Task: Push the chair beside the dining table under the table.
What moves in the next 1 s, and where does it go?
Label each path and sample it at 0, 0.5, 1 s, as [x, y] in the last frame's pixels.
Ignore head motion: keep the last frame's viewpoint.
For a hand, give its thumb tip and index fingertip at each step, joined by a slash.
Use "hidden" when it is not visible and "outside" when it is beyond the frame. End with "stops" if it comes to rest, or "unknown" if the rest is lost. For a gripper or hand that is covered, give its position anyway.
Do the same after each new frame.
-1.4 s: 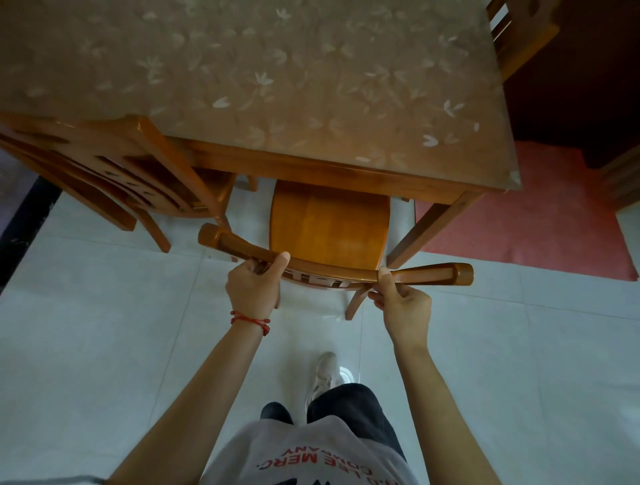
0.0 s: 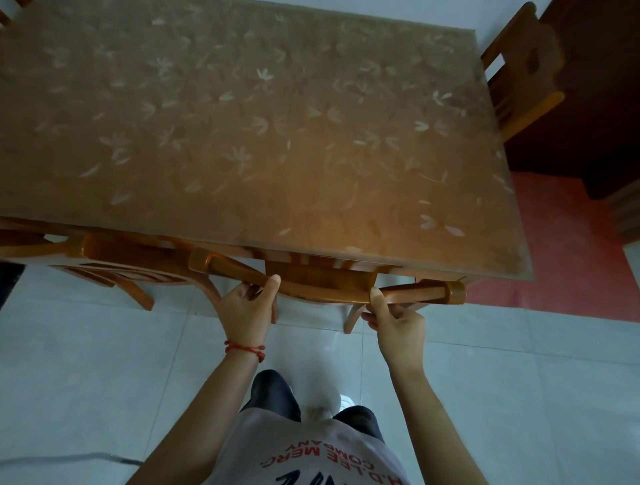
wooden dining chair: [324, 287] [323, 291] [317, 310]
left hand: [273, 273]/[271, 292] [274, 275]/[273, 294] [265, 331]/[276, 329]
right hand: [375, 288]/[366, 313] [373, 289]/[364, 311] [371, 326]/[369, 319]

